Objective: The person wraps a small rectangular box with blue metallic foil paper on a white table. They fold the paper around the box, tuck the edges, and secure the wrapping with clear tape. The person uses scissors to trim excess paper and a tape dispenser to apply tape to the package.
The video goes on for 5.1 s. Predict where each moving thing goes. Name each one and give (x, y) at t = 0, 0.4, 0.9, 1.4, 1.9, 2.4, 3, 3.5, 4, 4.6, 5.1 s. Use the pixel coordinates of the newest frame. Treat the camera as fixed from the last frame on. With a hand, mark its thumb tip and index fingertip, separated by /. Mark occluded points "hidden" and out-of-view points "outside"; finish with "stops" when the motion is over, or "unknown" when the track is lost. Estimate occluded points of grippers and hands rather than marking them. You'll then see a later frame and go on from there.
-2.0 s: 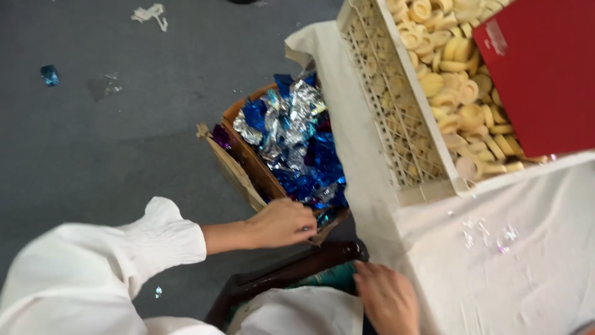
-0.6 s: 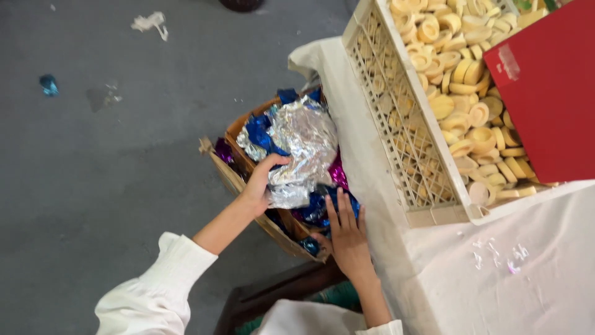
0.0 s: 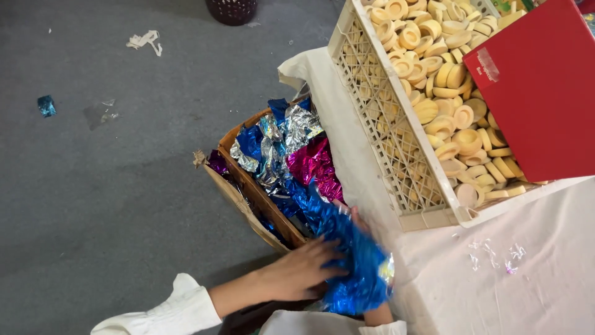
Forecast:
blue and silver foil sheet: (353, 261) (284, 244) (269, 234) (269, 226) (279, 231) (251, 222) (261, 239) (251, 258) (377, 291) outside outside
magenta foil sheet: (314, 166) (314, 166) (314, 166) (323, 185) (321, 192) (305, 181) (307, 184) (309, 189) (350, 207) hidden hidden
left hand: (326, 286)/(340, 258) (295, 197)/(287, 191) (293, 219)/(296, 189) (296, 211)/(301, 192) (299, 215)/(303, 188) (285, 213)/(298, 190) (279, 226)/(296, 208) (275, 248)/(291, 234) outside/(518, 332) outside outside
right hand: (356, 206)/(336, 203) (306, 239)/(312, 218) (310, 242)/(309, 231) (309, 233)/(313, 213) (310, 227)/(317, 215) (299, 243)/(293, 231) (297, 228)/(303, 214) (295, 218)/(302, 210) outside/(416, 296) outside outside

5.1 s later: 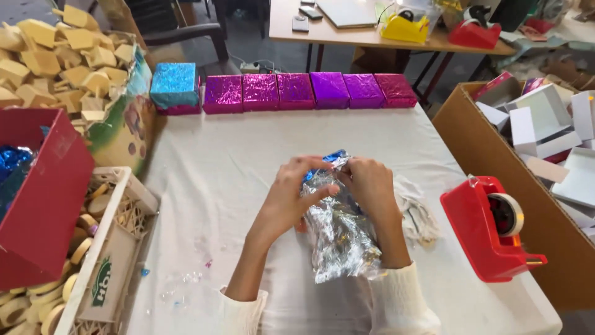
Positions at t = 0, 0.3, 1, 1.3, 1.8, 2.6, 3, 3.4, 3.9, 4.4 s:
blue and silver foil sheet: (339, 223) (316, 210) (326, 219) (324, 218) (303, 230) (330, 192) (325, 201) (306, 191) (300, 177) (305, 179)
left hand: (337, 190)/(326, 159) (321, 183)/(307, 147) (276, 143)/(268, 128) (268, 145)/(255, 133) (247, 143)/(240, 141) (353, 191)/(334, 188) (326, 211)/(321, 162) (314, 197)/(295, 148) (309, 179)/(278, 133) (304, 183)/(278, 137)
right hand: (340, 175)/(347, 173) (329, 160)/(335, 160) (339, 150)/(341, 146) (331, 155)/(335, 157) (315, 184)/(314, 172) (344, 155)/(352, 145) (336, 169)/(340, 169) (337, 174)/(335, 160) (333, 188)/(331, 168) (351, 160)/(349, 158)

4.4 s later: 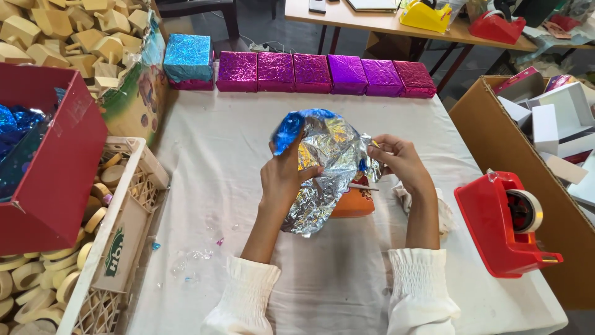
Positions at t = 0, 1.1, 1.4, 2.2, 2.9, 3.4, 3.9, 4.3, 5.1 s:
blue and silver foil sheet: (324, 167) (317, 161) (310, 187) (324, 223) (329, 203) (329, 204) (326, 207) (326, 207) (331, 201)
left hand: (323, 171)/(299, 123) (319, 166)/(287, 121) (311, 186)/(286, 172) (329, 169)/(320, 125) (320, 161)/(326, 154) (330, 155)/(328, 144) (326, 150)/(324, 145) (334, 158)/(328, 150) (307, 135)/(299, 124)
right hand: (371, 150)/(369, 147) (367, 156)/(363, 139) (346, 159)/(343, 148) (331, 157)/(328, 146) (350, 150)/(348, 140) (347, 152)/(345, 143) (339, 155)/(344, 149) (344, 154)/(344, 146) (353, 151)/(353, 147)

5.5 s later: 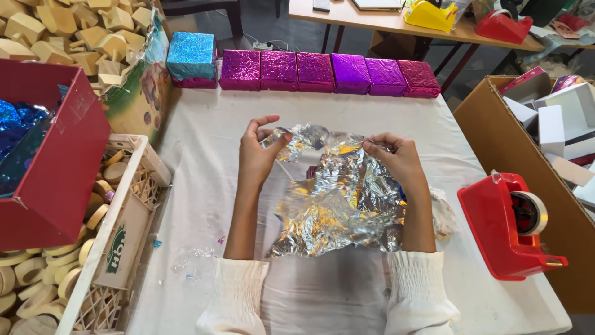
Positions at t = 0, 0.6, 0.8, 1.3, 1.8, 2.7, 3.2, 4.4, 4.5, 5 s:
blue and silver foil sheet: (339, 197) (409, 194) (367, 202) (341, 214) (340, 213) (334, 222) (340, 218) (335, 222) (337, 216) (335, 207)
left hand: (291, 135)/(278, 117) (309, 181)/(314, 147) (318, 127)/(323, 116) (314, 192)/(315, 148) (310, 171)/(304, 158) (325, 187)/(315, 159) (317, 166)/(313, 162) (345, 211)/(332, 170) (342, 203)/(328, 168) (347, 201)/(323, 145)
right hand: (366, 147)/(365, 142) (374, 137)/(380, 130) (356, 144)/(357, 135) (342, 155)/(341, 148) (340, 164)/(338, 152) (337, 171)/(333, 162) (337, 162)/(336, 155) (338, 169)/(336, 158) (339, 172)/(337, 158) (347, 178)/(343, 159)

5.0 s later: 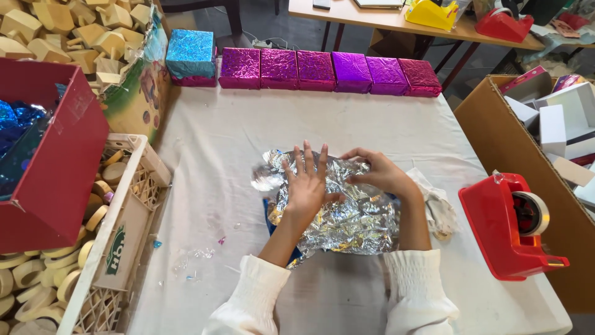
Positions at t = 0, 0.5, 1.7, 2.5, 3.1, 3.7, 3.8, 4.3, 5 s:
blue and silver foil sheet: (335, 207) (340, 198) (315, 193) (312, 205) (309, 199) (291, 209) (287, 209) (295, 209) (276, 208)
blue-handled scissors: hidden hidden (373, 190) (379, 172) (383, 159) (382, 177) stops
orange and red box: hidden hidden (376, 206) (376, 206) (376, 206) (344, 195) (341, 194) (352, 180) (356, 205)
left hand: (347, 201)/(323, 144) (356, 194)/(325, 134) (326, 169)/(324, 170) (305, 180)/(294, 163) (306, 192)/(294, 170) (308, 193)/(293, 168) (309, 195)/(292, 170) (297, 189)/(287, 176) (307, 195)/(290, 170)
right hand: (347, 177)/(343, 158) (370, 156)/(370, 148) (357, 148)/(353, 137) (367, 182)/(351, 173) (379, 174)/(384, 167) (366, 178)/(370, 184) (364, 178)/(366, 182) (377, 172)/(376, 166) (382, 190)/(361, 184)

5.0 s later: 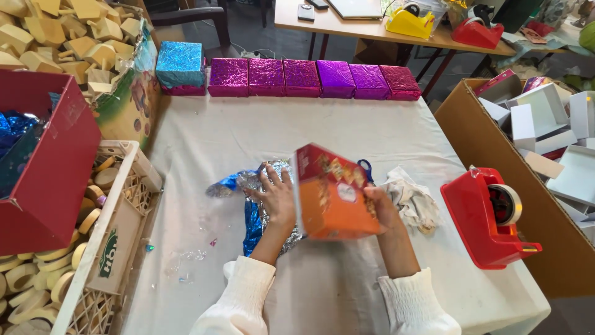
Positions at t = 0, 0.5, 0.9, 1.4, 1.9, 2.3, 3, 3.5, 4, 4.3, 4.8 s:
blue and silver foil sheet: (268, 209) (284, 219) (303, 229) (312, 228) (323, 229) (322, 219) (327, 223) (330, 224) (327, 220) (332, 228) (332, 229)
orange and red box: (337, 194) (309, 180) (329, 170) (331, 183) (331, 188) (328, 189) (337, 189) (338, 193) (339, 183) (328, 196) (335, 201)
left hand: (298, 196)/(280, 173) (296, 183)/(283, 163) (297, 209)/(285, 185) (287, 193)/(273, 172) (288, 179)/(293, 157) (289, 173)/(284, 173) (289, 195)/(283, 180) (289, 199)/(283, 181) (288, 198)/(282, 181) (287, 196)/(282, 181) (287, 193)/(281, 182)
right hand: (367, 186)/(347, 181) (338, 181)/(330, 185) (355, 174)/(351, 173) (358, 176)/(351, 172) (355, 180)/(353, 172) (356, 182)/(355, 170) (358, 180)/(361, 173) (360, 184)/(363, 172) (365, 183)/(368, 180) (346, 194)/(346, 196) (352, 200)/(358, 190)

